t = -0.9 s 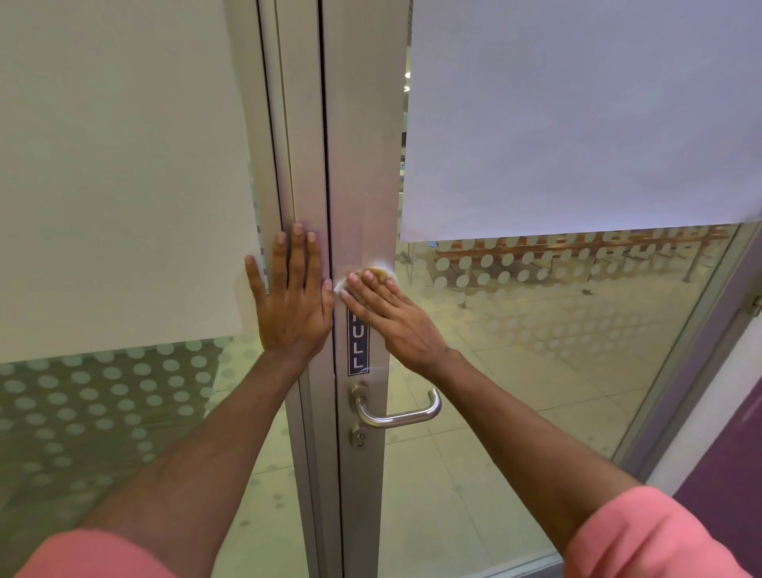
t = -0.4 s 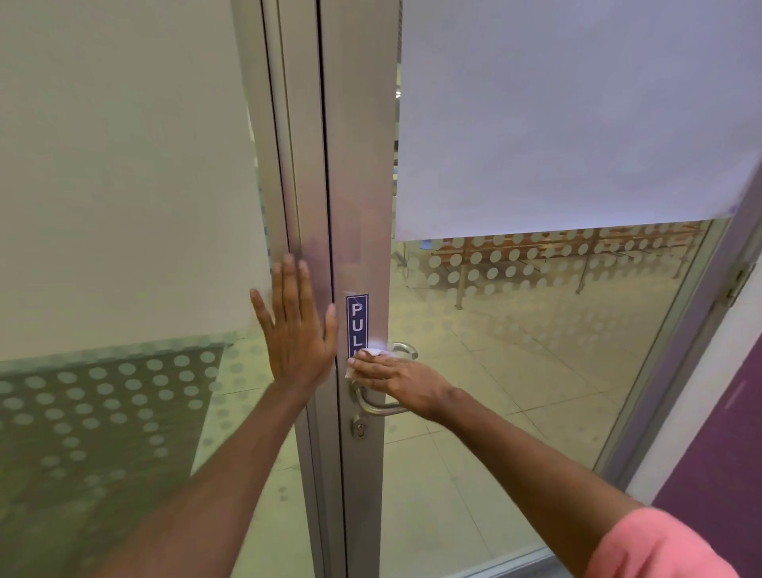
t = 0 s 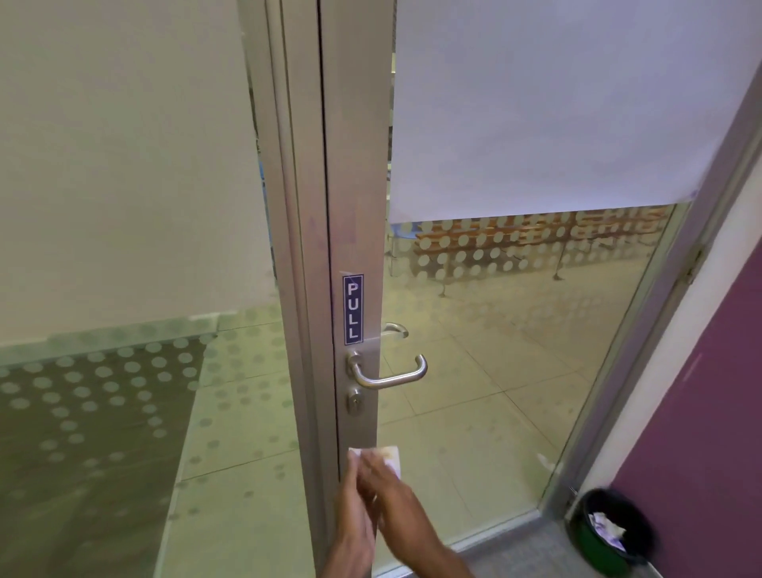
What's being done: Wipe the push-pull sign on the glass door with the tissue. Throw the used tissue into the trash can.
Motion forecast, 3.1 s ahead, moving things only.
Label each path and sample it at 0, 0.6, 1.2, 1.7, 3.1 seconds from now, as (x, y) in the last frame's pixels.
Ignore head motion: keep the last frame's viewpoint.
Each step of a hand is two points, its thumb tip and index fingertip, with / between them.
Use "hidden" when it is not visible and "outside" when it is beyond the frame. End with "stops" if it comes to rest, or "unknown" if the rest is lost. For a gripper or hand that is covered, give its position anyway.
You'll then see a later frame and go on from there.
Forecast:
stained white tissue: (377, 460) outside outside (681, 494) (675, 453)
left hand: (360, 452)/(384, 454) outside outside (670, 490)/(686, 500) (662, 428)/(644, 420)
right hand: (376, 483)/(361, 447) outside outside (690, 495)/(683, 502) (681, 441)/(682, 434)

